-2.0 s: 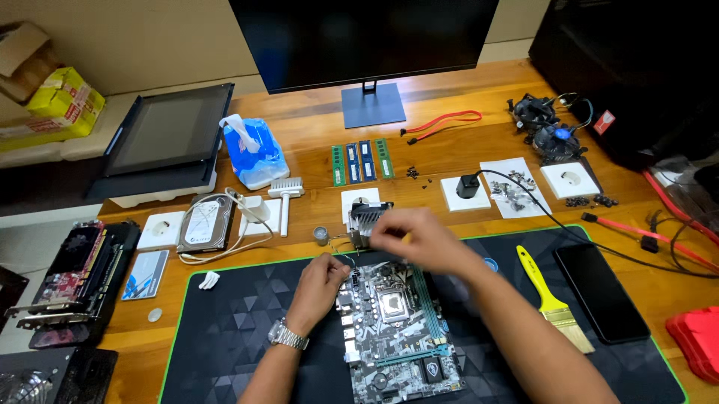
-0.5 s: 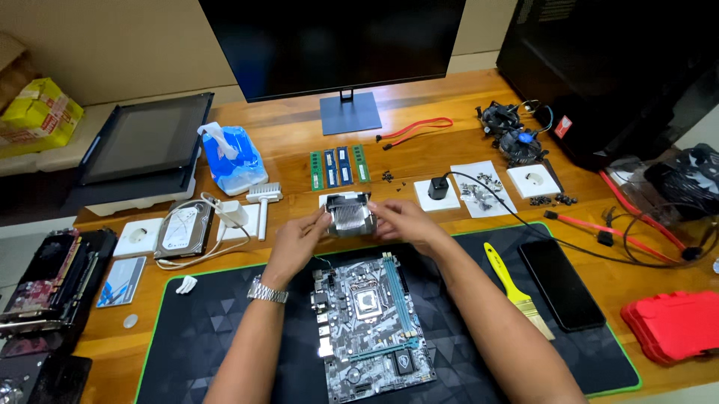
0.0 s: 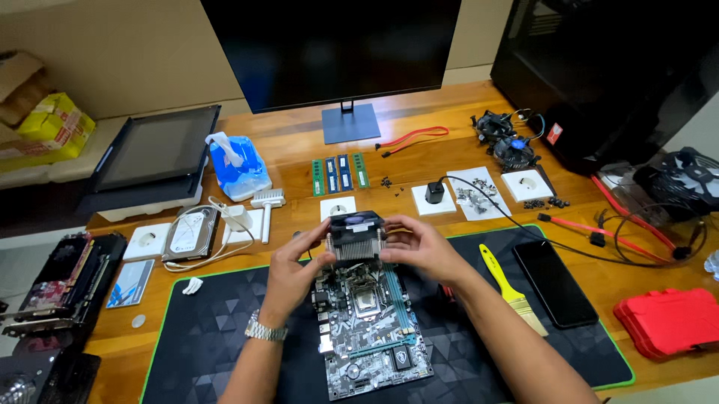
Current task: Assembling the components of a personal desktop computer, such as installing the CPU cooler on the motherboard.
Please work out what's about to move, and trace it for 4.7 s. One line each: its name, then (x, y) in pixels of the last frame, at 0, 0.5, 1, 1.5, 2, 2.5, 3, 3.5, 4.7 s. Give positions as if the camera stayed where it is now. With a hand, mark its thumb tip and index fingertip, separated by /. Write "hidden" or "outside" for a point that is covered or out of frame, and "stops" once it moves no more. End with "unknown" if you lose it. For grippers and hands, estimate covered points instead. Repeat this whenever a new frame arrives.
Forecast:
black CPU cooler fan with aluminium heatsink: (356, 238) (360, 245) (358, 242) (349, 257) (342, 256) (343, 257) stops
red and black screwdriver: (447, 291) (447, 291) (447, 291) (447, 291) (447, 291) (440, 269) (407, 275) (385, 273) (381, 255)
left hand: (339, 255)/(329, 218) (343, 267)/(332, 227) (335, 258)/(329, 225) (356, 315)/(327, 227) (335, 277)/(325, 233) (345, 276)/(328, 233) (340, 280)/(329, 241) (336, 278)/(333, 244) (332, 275)/(332, 246)
right hand: (378, 259)/(379, 223) (381, 268)/(385, 217) (376, 262)/(381, 214) (376, 286)/(371, 225) (413, 241)/(407, 217) (442, 289)/(451, 281) (405, 287)/(403, 261) (384, 283)/(381, 259) (393, 272)/(388, 264)

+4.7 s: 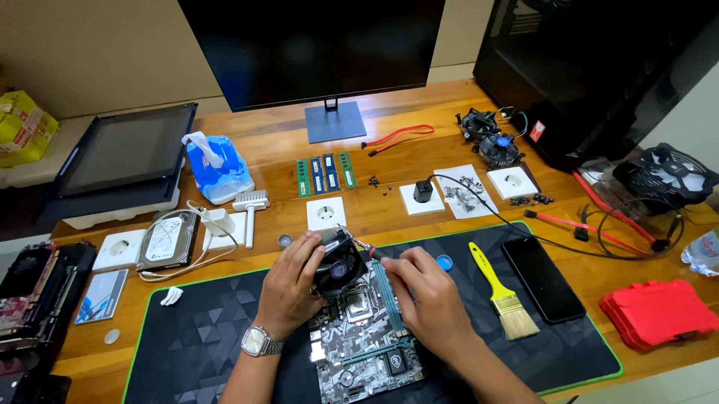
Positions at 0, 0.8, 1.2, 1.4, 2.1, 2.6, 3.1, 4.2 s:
red and black screwdriver: (379, 257) (381, 257) (378, 256) (378, 255) (376, 250) (366, 246) (398, 254) (374, 271)
left hand: (324, 278)/(324, 249) (336, 280)/(324, 249) (334, 278)/(323, 247) (327, 278)/(320, 248) (344, 282)/(323, 250) (339, 282)/(316, 247) (343, 286)/(307, 242) (343, 278)/(305, 241)
right hand: (389, 273)/(384, 265) (385, 271)/(389, 258) (383, 269)/(383, 255) (380, 271)/(383, 252) (384, 265)/(385, 251) (376, 260)/(377, 250) (404, 273)/(407, 255) (380, 292)/(378, 277)

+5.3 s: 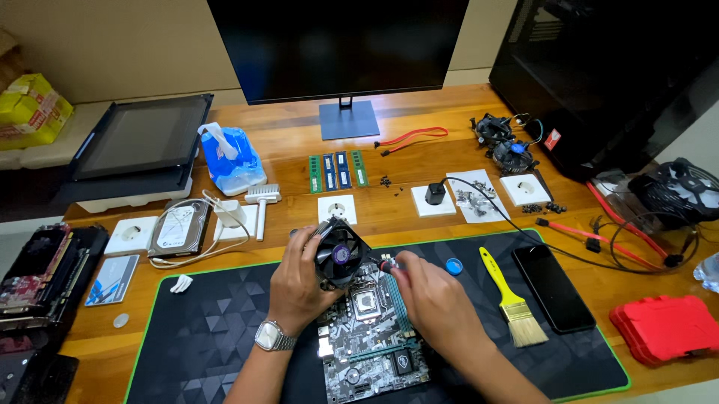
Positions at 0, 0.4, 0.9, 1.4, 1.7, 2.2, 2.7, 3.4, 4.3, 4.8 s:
red and black screwdriver: (389, 266) (387, 265) (390, 262) (387, 262) (406, 270) (367, 294) (364, 291) (363, 292) (367, 291) (361, 287)
right hand: (394, 275)/(398, 266) (396, 280)/(393, 275) (393, 272)/(396, 260) (389, 271)/(395, 263) (403, 278)/(408, 266) (367, 305)/(373, 297) (363, 301)/(370, 295) (363, 302)/(364, 293) (372, 302)/(367, 287) (368, 293)/(370, 285)

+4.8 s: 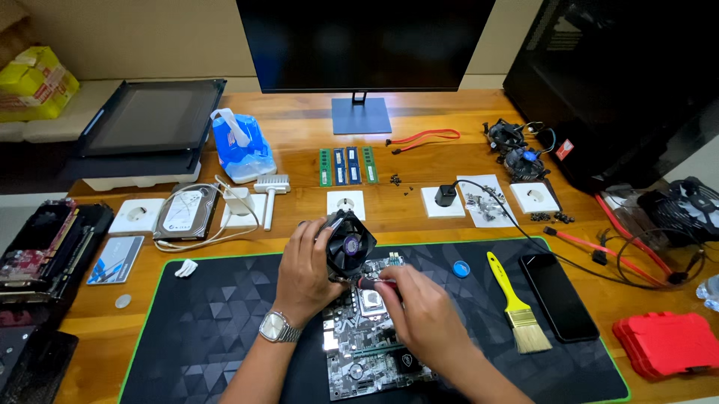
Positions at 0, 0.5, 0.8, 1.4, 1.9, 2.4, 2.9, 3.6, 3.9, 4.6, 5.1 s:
red and black screwdriver: (372, 284) (372, 286) (375, 286) (372, 286) (414, 271) (374, 255) (364, 253) (366, 248) (363, 245) stops
right hand: (379, 290)/(381, 283) (381, 286)/(383, 276) (383, 296)/(378, 286) (378, 296)/(374, 286) (407, 283)/(413, 259) (382, 274)/(382, 247) (370, 272)/(367, 248) (369, 260)/(378, 246) (374, 257)/(371, 248) (373, 258)/(368, 245) (368, 254)/(371, 239)

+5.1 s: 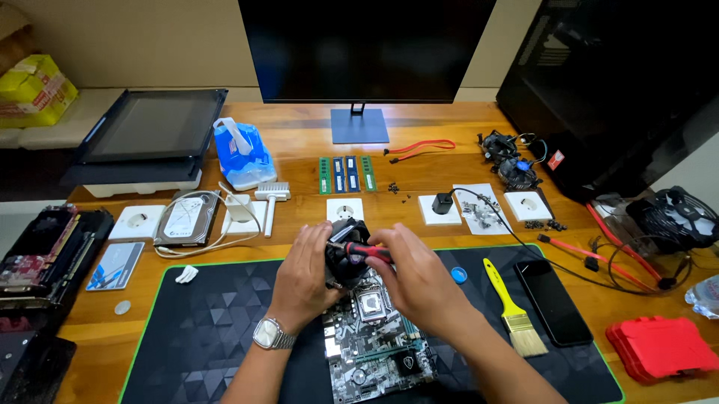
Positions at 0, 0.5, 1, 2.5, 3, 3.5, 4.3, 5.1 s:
red and black screwdriver: (363, 249) (363, 251) (363, 246) (363, 244) (367, 242) (367, 242) (368, 248) (380, 285)
right hand: (371, 260)/(373, 246) (369, 254)/(371, 236) (371, 247)/(375, 231) (377, 232)/(375, 236) (376, 241)/(383, 221) (378, 250)/(377, 228) (373, 256)/(368, 244) (379, 293)/(378, 284)

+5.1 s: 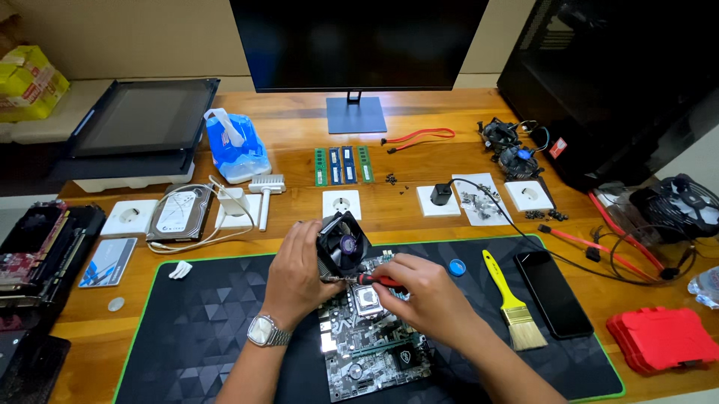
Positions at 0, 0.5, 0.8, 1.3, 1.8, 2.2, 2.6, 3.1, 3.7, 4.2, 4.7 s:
black CPU cooler fan with aluminium heatsink: (343, 245) (342, 244) (341, 245) (340, 246) (340, 249) (338, 249) (333, 245) (327, 239) stops
red and black screwdriver: (375, 279) (372, 278) (372, 277) (390, 231) (354, 239) (360, 246) (356, 249) (390, 243) (371, 278) stops
left hand: (352, 277)/(322, 223) (349, 282)/(317, 221) (350, 282)/(316, 220) (348, 277)/(312, 218) (354, 277)/(314, 221) (347, 276)/(311, 216) (344, 275)/(309, 217) (329, 260)/(305, 215) (338, 265)/(309, 221) (337, 270)/(311, 220) (332, 272)/(311, 219)
right hand: (375, 288)/(374, 278) (370, 286)/(370, 278) (364, 281)/(372, 278) (388, 248)/(390, 241) (330, 290)/(366, 268) (333, 280)/(374, 272) (334, 277)/(370, 272) (392, 259)/(381, 243) (374, 288)/(362, 268) (375, 289)/(363, 271) (370, 282)/(371, 277)

